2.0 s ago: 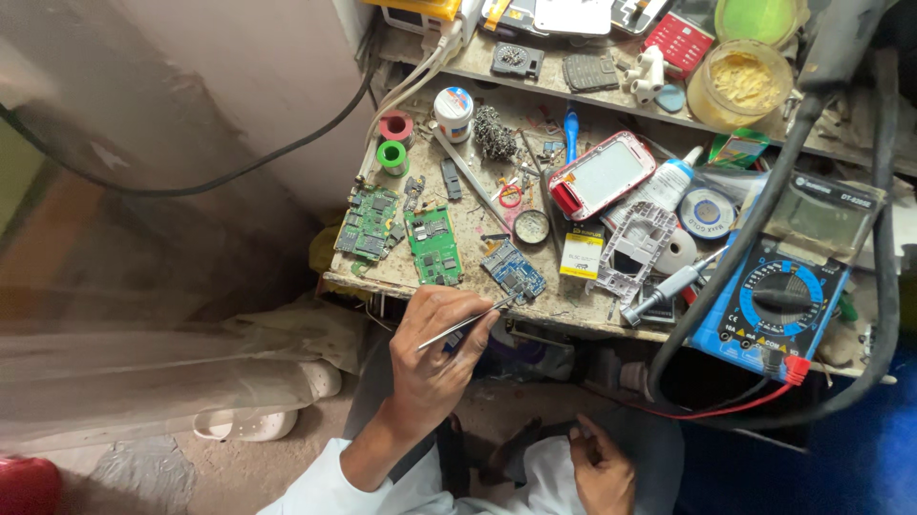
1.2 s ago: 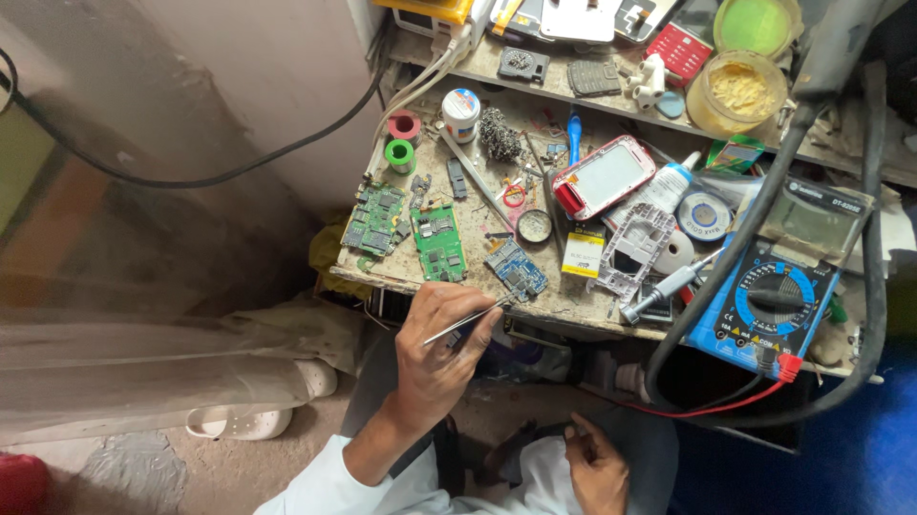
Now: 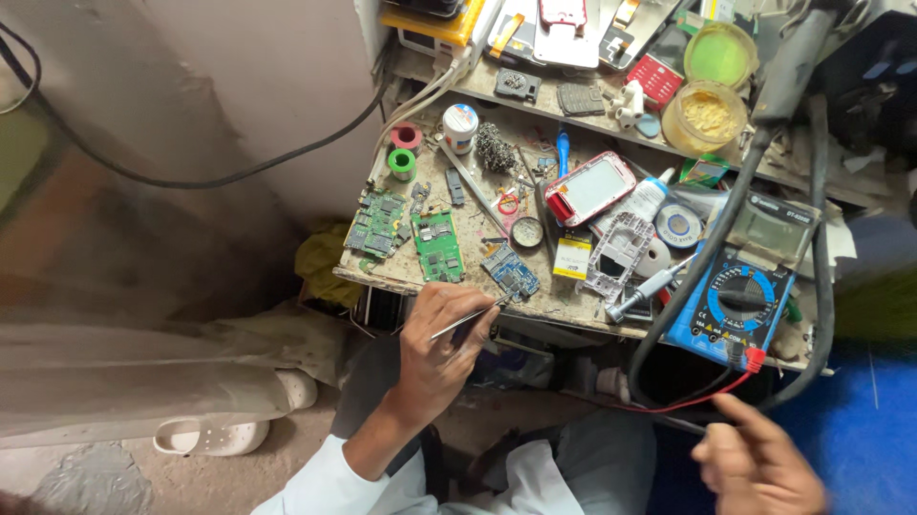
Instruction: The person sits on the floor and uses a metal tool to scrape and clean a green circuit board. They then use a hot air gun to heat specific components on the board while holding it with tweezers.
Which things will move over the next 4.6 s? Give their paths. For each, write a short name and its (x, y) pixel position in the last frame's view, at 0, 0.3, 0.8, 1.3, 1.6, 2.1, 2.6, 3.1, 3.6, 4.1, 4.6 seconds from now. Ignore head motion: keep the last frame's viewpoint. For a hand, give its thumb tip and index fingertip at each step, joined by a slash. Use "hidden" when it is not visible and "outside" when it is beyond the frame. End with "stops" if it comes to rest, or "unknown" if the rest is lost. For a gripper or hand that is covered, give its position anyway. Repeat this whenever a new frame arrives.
metal tweezers: (468, 318) (471, 315) (462, 316) (446, 311) stops
left hand: (496, 311)/(489, 299) (495, 309)/(491, 297) (492, 311)/(481, 297) (478, 308)/(471, 294) stops
right hand: (719, 430)/(725, 400) (861, 406)/(868, 392) (901, 395)/(913, 379) outside outside (836, 131)/(876, 134) (832, 123)/(859, 122) (840, 117)/(860, 122) (842, 118)/(874, 108) (842, 121)/(876, 110) (855, 106)/(871, 100)

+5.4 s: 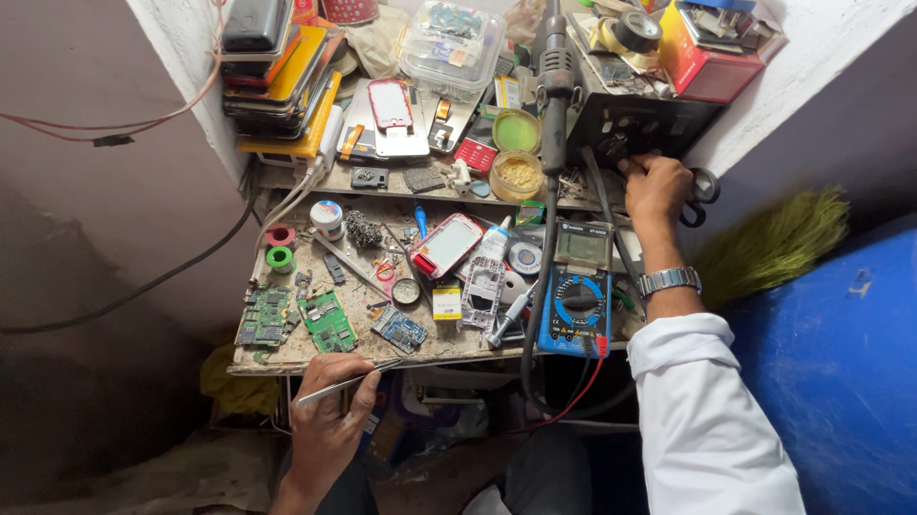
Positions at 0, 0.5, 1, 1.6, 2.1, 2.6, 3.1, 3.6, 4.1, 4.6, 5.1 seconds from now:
metal tweezers: (345, 382) (344, 382) (307, 394) (465, 386) (506, 405) (320, 389) (357, 393) (355, 384) (358, 379) stops
grey hot air gun: (556, 94) (556, 94) (577, 85) (497, 345) (534, 376) (542, 326) (490, 297) (478, 287) stops
left hand: (376, 376)/(368, 366) (376, 374)/(367, 364) (341, 378)/(341, 368) (496, 388)/(516, 377) (533, 422)/(548, 415) (317, 370)/(352, 357) (391, 368)/(380, 342) (387, 369)/(373, 355) (383, 370)/(368, 358) (390, 373)/(372, 359) (390, 372)/(373, 358)
right hand: (620, 155)/(627, 152) (580, 141)/(596, 143) (583, 70)/(588, 87) (521, 427)/(555, 405) (543, 429)/(554, 421) (590, 366)/(600, 327) (494, 278)/(516, 269) (476, 264)/(490, 267) stops

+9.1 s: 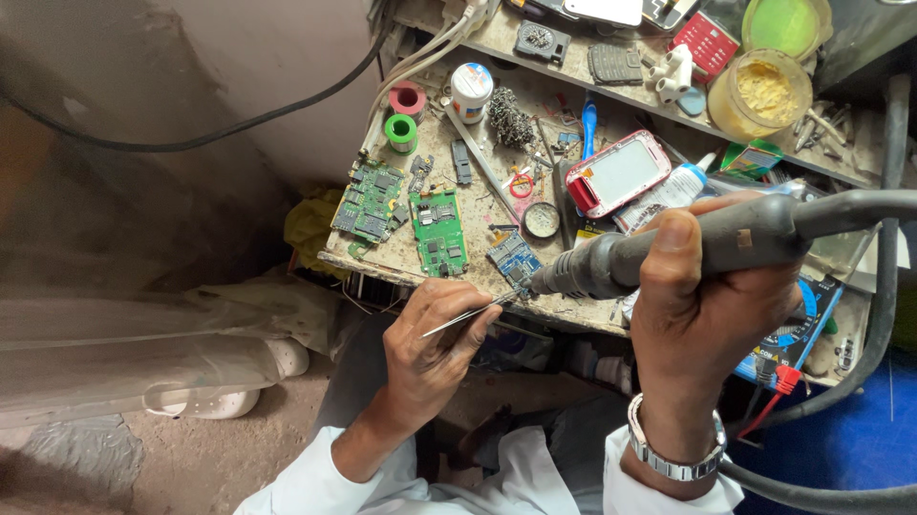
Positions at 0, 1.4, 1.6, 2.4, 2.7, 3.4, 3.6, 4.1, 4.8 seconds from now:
metal tweezers: (467, 315) (467, 313) (467, 313) (466, 313) (467, 313) (467, 313) (464, 313) (358, 286) (372, 280)
grey hot air gun: (653, 255) (651, 253) (651, 253) (650, 253) (650, 253) (652, 253) (663, 257) (709, 255) (720, 258)
left hand: (497, 312)/(484, 296) (496, 312)/(483, 296) (495, 312)/(482, 296) (494, 311)/(482, 295) (496, 312)/(483, 296) (495, 312)/(483, 296) (494, 311)/(482, 295) (398, 284)/(379, 266) (402, 286)/(387, 265)
right hand: (677, 221)/(688, 230) (669, 219)/(683, 227) (672, 221)/(687, 229) (671, 222)/(690, 227) (671, 224)/(692, 228) (673, 219)/(690, 228) (695, 226)/(697, 233) (822, 254)/(735, 257) (809, 282)/(729, 276)

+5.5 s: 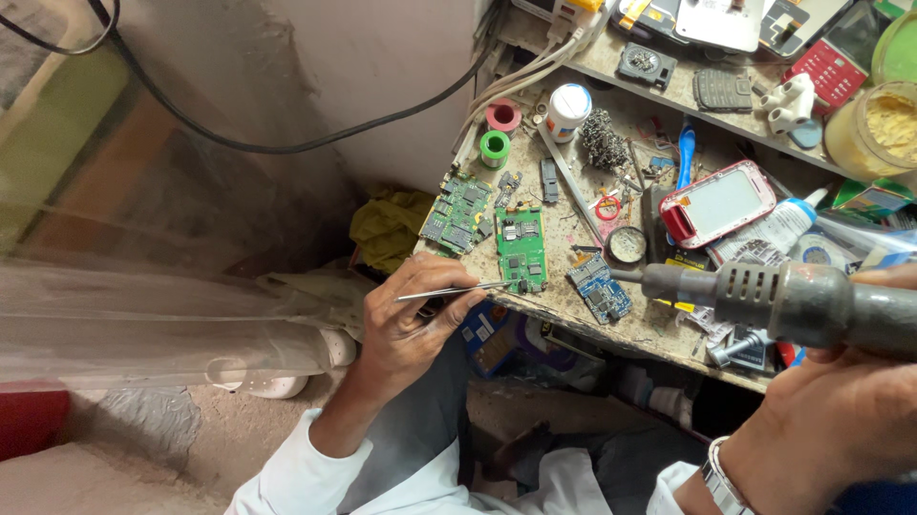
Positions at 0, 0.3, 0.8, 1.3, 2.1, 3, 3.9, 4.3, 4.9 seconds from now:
grey hot air gun: (831, 306) (777, 300) (700, 266) (742, 271) (861, 297) (711, 271) (651, 252) stops
right hand: outside/(844, 322) outside/(829, 301) (751, 251)/(757, 232) (899, 261)/(802, 269) (883, 334)/(871, 340) (809, 255)/(805, 238) (686, 219)/(686, 226) (679, 215)/(676, 231) (681, 217)/(678, 230)

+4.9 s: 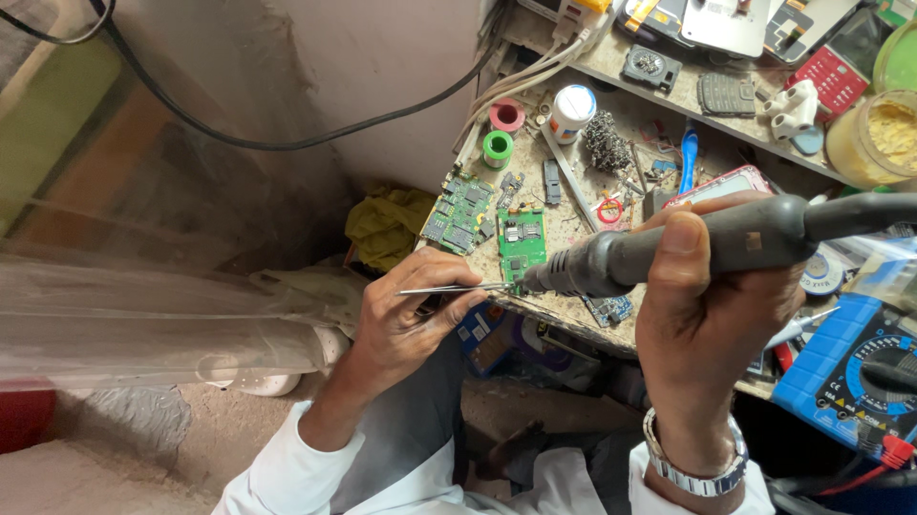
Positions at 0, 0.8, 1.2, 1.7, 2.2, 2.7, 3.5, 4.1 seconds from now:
grey hot air gun: (651, 255) (830, 265) (875, 274) (875, 279) (872, 281) (855, 300) (646, 254) (640, 252)
right hand: (682, 220)/(678, 233) (885, 285)/(865, 292) (910, 354)/(893, 360) (913, 358)/(889, 365) (913, 358)/(886, 365) (909, 316)/(867, 326) (674, 222)/(683, 230) (667, 217)/(678, 231)

